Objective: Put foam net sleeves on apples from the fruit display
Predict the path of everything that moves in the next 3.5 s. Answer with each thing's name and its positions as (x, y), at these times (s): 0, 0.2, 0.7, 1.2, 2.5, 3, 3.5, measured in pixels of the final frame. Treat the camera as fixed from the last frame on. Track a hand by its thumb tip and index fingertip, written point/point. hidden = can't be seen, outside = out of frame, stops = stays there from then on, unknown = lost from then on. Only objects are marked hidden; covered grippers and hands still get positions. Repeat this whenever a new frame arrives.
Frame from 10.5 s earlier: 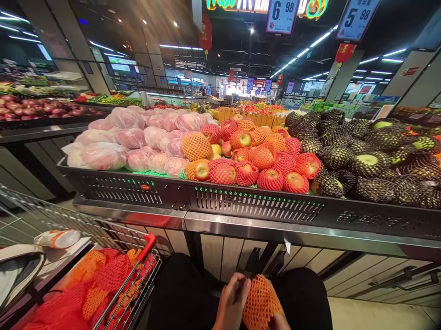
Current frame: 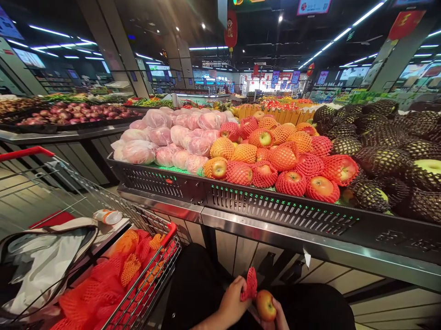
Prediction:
red foam net sleeve: (249, 285) (250, 291) (250, 297) (246, 304) (244, 292) (239, 299) (247, 301)
left hand: (247, 304)/(245, 298) (252, 302)/(251, 298) (248, 285)/(246, 296) (245, 301)/(244, 303) (245, 297)/(249, 294) (247, 283)/(253, 294) (259, 322)/(262, 298)

